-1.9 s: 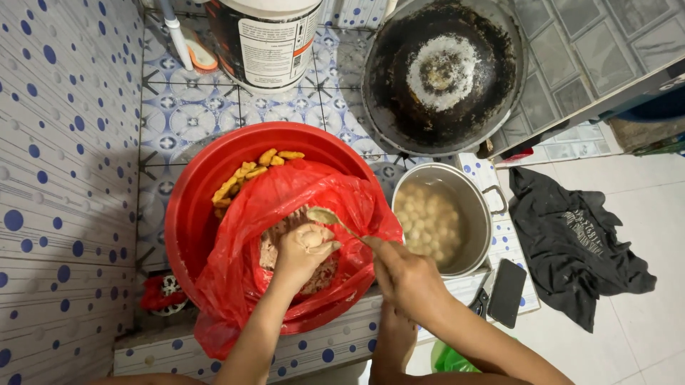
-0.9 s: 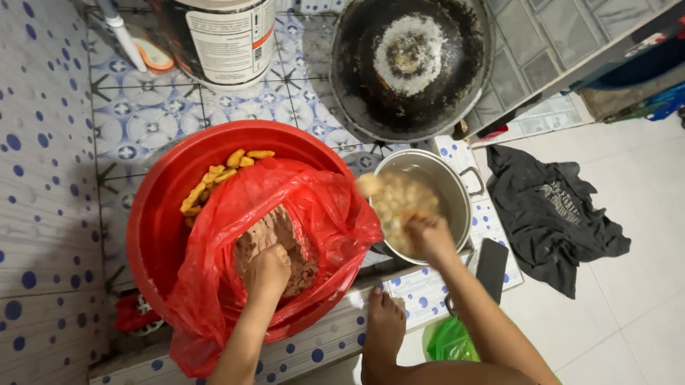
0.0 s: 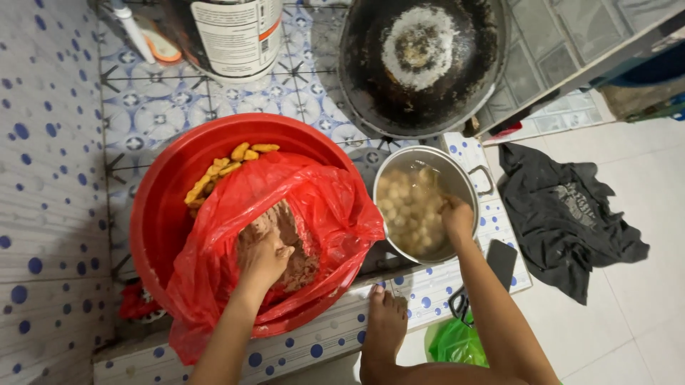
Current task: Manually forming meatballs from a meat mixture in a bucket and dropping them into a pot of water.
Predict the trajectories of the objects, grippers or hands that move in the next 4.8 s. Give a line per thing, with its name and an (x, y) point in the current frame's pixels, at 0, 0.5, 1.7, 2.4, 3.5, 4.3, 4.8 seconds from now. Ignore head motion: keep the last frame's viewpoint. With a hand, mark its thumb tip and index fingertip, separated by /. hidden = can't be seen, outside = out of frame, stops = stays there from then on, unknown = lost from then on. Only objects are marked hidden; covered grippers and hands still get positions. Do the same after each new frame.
gold metal spoon: (433, 186) (442, 184) (442, 143) (476, 151) (374, 210) stops
pale raw meatball: hidden hidden hidden hidden (262, 234) (276, 233) (280, 234)
left hand: (293, 250)/(283, 249) (308, 263)/(298, 263) (301, 255)/(292, 242) (287, 248)/(275, 227) (289, 236)/(282, 237) (308, 237)/(290, 245) (305, 237)/(297, 235)
right hand: (447, 205)/(442, 197) (456, 205)/(451, 199) (443, 192)/(430, 184) (461, 169)/(472, 162) (392, 245)/(385, 227) stops

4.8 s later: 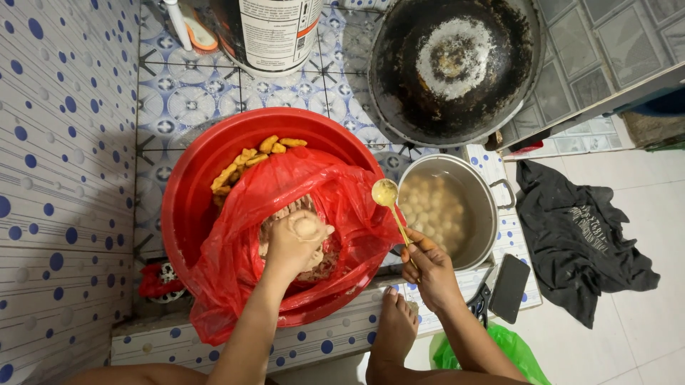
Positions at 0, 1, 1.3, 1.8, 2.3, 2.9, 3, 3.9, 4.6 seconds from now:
gold metal spoon: (393, 211) (338, 215) (342, 228) (426, 206) (466, 202) (464, 208) (466, 203) (458, 176) (443, 201)
pale raw meatball: (305, 227) (310, 223) (320, 226) (411, 192) hidden hidden hidden hidden hidden
left hand: (329, 232)/(321, 229) (337, 227)/(327, 227) (326, 237)/(325, 229) (307, 247)/(301, 239) (297, 256)/(296, 241) (312, 252)/(308, 237) (318, 250)/(315, 237) (308, 226)/(300, 207) (319, 220)/(320, 230)
right hand: (410, 247)/(404, 228) (383, 261)/(371, 234) (377, 265)/(365, 247) (447, 240)/(442, 245) (477, 221)/(473, 210) (477, 230)/(470, 221) (478, 229)/(472, 220) (450, 217)/(452, 218) (447, 237)/(445, 221)

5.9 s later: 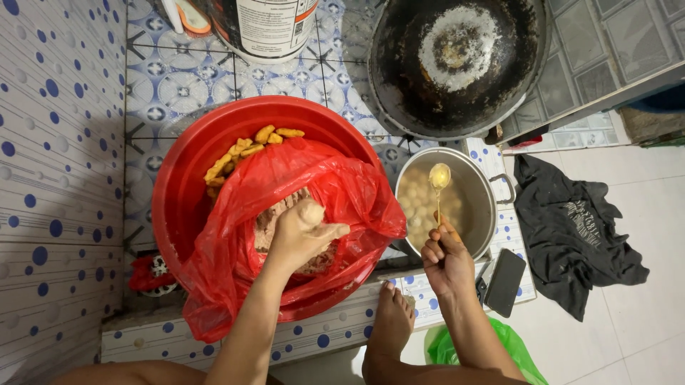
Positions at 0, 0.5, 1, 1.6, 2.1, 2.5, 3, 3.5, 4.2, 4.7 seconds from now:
gold metal spoon: (439, 192) (438, 192) (440, 185) (340, 199) (341, 225) (410, 201) (457, 179) (491, 181) (382, 196) (416, 194)
pale raw meatball: (311, 213) (311, 220) (315, 216) (309, 216) (322, 222) (396, 189) hidden hidden hidden hidden
left hand: (345, 227)/(328, 231) (334, 226)/(328, 223) (343, 222)/(337, 213) (340, 219)/(325, 227) (320, 222)/(320, 231) (305, 235)/(300, 228) (301, 249)/(295, 226) (306, 232)/(305, 226) (316, 217)/(308, 212) (316, 213)/(320, 213)
right hand: (444, 227)/(439, 213) (443, 227)/(438, 213) (447, 222)/(443, 205) (383, 240)/(364, 223) (377, 253)/(366, 245) (436, 230)/(437, 250) (465, 206)/(461, 190) (491, 207)/(491, 193) (409, 226)/(400, 216) (431, 230)/(426, 217)

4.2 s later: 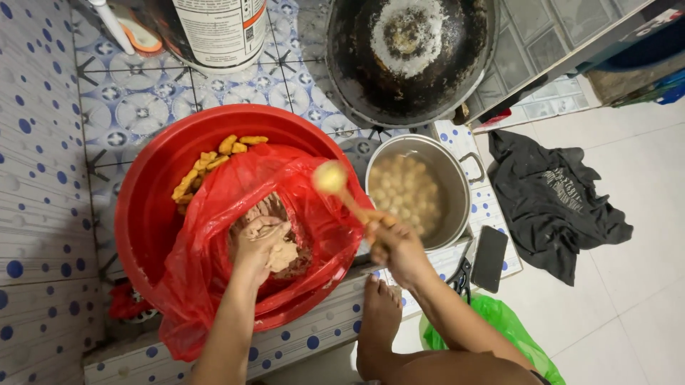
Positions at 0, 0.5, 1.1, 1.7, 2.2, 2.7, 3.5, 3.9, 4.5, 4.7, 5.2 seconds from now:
gold metal spoon: (345, 196) (379, 190) (375, 190) (374, 190) (372, 189) (387, 178) (296, 216) (318, 232) (433, 195) (445, 187) (420, 175)
pale raw meatball: hidden hidden (267, 225) (267, 228) (271, 225) (275, 226) (282, 224) (300, 228) hidden hidden hidden
left hand: (285, 224)/(278, 220) (281, 221)/(285, 221) (301, 230)/(282, 237) (293, 233)/(285, 236) (301, 227)/(295, 216) (292, 223)/(288, 227) (303, 228)/(302, 225) (302, 229)/(303, 228) (281, 247)/(269, 232) (278, 249)/(270, 248) (284, 249)/(278, 239)
right hand: (374, 222)/(365, 214) (397, 224)/(392, 211) (394, 224)/(387, 211) (392, 225)/(387, 211) (392, 224)/(386, 210) (401, 218)/(396, 203) (343, 256)/(325, 233) (351, 251)/(340, 246) (443, 216)/(439, 208) (453, 210)/(450, 198) (436, 201)/(432, 191)

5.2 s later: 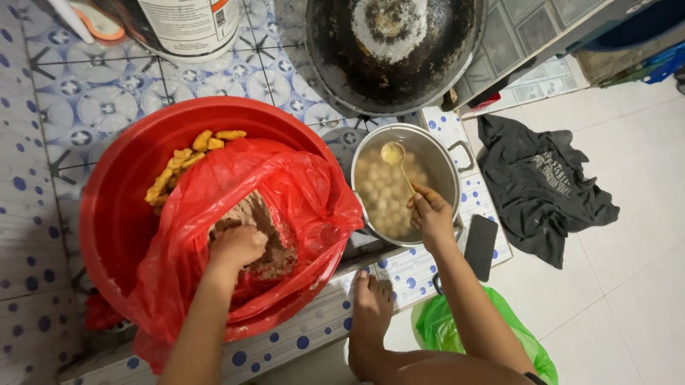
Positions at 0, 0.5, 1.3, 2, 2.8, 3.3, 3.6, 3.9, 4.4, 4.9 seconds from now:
gold metal spoon: (401, 168) (289, 218) (332, 202) (333, 201) (333, 202) (333, 202) (332, 202) (330, 203) (311, 198) (265, 223)
left hand: (263, 250)/(258, 239) (252, 226)/(245, 215) (271, 227)/(269, 228) (243, 213)/(256, 235) (271, 226)/(266, 236) (274, 231)/(257, 245) (275, 227)/(270, 227) (280, 238)/(268, 233) (273, 227)/(269, 234) (283, 232)/(272, 232)
right hand: (418, 194)/(414, 184) (336, 241)/(335, 247) (360, 235)/(350, 219) (362, 233)/(352, 217) (361, 235)/(351, 218) (361, 235)/(352, 218) (360, 236)/(351, 219) (360, 238)/(349, 219) (351, 234)/(338, 218) (323, 265)/(302, 239)

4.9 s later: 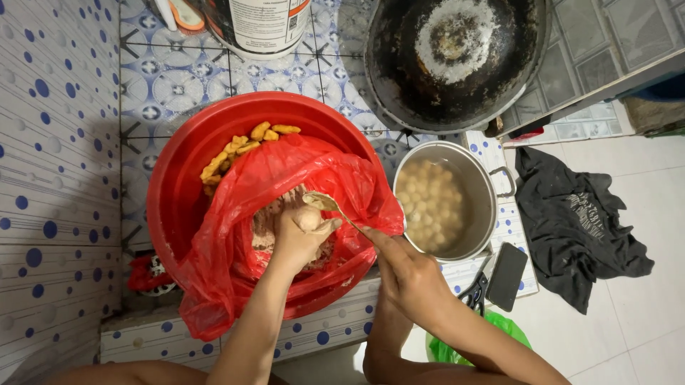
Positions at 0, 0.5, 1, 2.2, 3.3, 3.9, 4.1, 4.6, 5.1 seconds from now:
gold metal spoon: (335, 209) (343, 227) (439, 190) (464, 176) (439, 182) (434, 182) (434, 182) (432, 181) (428, 180)
pale raw meatball: (308, 218) (326, 221) (430, 176) hidden hidden hidden hidden hidden hidden
pale raw meatball: hidden hidden hidden hidden (294, 206) (307, 211) (300, 209) (308, 213) (308, 212)
left hand: (337, 222)/(326, 220) (322, 225)/(319, 224) (298, 230)/(295, 227) (313, 214)/(307, 205) (325, 213)/(310, 220) (338, 218)/(329, 208) (332, 220)/(319, 229) (341, 221)/(333, 209) (329, 213)/(323, 211)
right hand: (381, 256)/(369, 228) (378, 251)/(363, 243) (452, 212)/(446, 207) (472, 212)/(469, 196) (458, 215)/(453, 202) (454, 216)/(448, 202) (455, 215)/(450, 201) (453, 217)/(448, 202) (451, 218)/(444, 202)

